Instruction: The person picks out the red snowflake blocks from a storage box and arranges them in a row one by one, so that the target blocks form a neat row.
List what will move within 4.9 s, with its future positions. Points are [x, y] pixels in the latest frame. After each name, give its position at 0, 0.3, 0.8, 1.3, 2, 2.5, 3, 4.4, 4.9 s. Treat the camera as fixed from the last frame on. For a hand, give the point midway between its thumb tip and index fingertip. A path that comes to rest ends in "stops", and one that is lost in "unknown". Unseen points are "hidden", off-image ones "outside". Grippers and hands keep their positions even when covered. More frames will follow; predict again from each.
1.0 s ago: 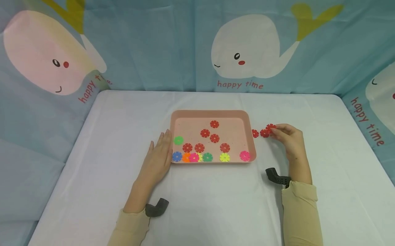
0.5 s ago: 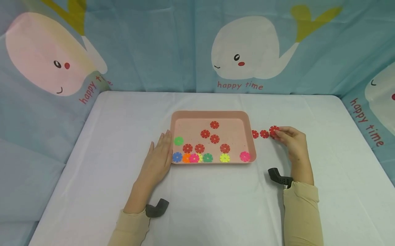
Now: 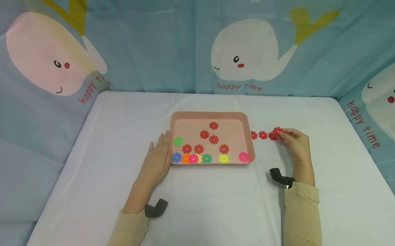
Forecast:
red snowflake block: [278, 132] [280, 132] [283, 141] [283, 138] stops
right hand: [278, 132] [281, 132] [284, 140] [283, 137] [285, 134] [285, 132] [272, 129] [221, 140] [218, 144]

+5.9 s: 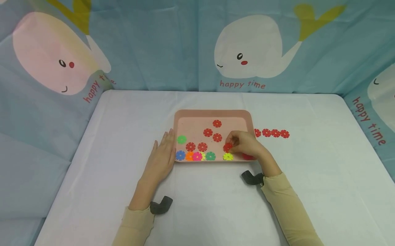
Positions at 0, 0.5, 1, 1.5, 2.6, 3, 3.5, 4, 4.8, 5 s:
red snowflake block: [228, 147] [229, 142] [234, 137] [236, 136] [248, 131] [251, 130] [254, 130] [258, 129] [271, 129] [273, 130]
right hand: [224, 148] [224, 144] [231, 139] [232, 138] [245, 131] [248, 130] [252, 130] [256, 130] [269, 130] [272, 131]

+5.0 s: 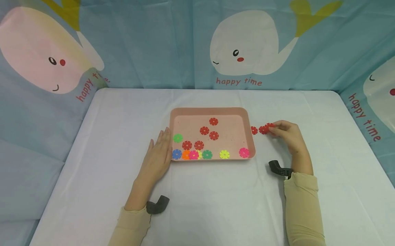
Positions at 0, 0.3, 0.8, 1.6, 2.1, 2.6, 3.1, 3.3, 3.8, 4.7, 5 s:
red snowflake block: [270, 127] [274, 127] [285, 128] [291, 131] stops
right hand: [268, 128] [272, 128] [284, 128] [292, 130] [294, 130] [297, 129] [296, 128] [292, 126] [275, 122] [224, 122] [214, 125]

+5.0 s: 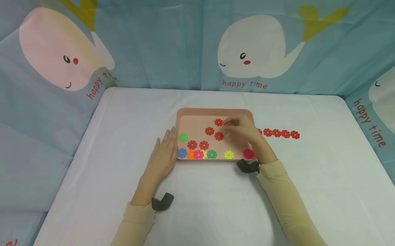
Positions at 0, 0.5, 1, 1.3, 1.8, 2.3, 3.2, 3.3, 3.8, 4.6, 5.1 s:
red snowflake block: [219, 136] [219, 136] [220, 137] [222, 133] [223, 134] [226, 136] [240, 138] [242, 138] [250, 138] [260, 139] [260, 139]
right hand: [219, 126] [215, 134] [215, 136] [217, 133] [217, 136] [222, 137] [237, 139] [238, 139] [246, 139] [256, 140] [257, 140]

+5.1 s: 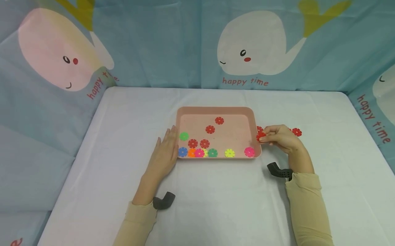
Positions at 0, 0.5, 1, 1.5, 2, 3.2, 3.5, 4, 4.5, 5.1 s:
red snowflake block: [261, 137] [262, 137] [282, 137] [295, 136] [305, 135] stops
right hand: [258, 138] [259, 138] [280, 139] [294, 137] [304, 136] [313, 134] [313, 134] [313, 134] [302, 128] [258, 122]

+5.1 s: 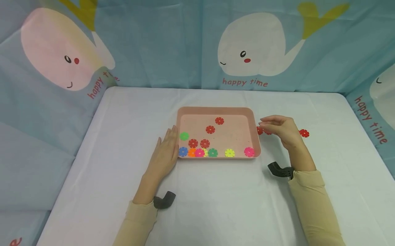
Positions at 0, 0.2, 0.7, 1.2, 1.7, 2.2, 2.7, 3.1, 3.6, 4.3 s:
red snowflake block: [220, 120] [220, 120] [220, 120] [220, 120] [220, 120] [218, 120] [219, 125] [219, 125] [221, 125] [228, 119]
right hand: [258, 122] [250, 120] [231, 110] [219, 112] [219, 116] [214, 120] [215, 124] [215, 125] [217, 126] [223, 121]

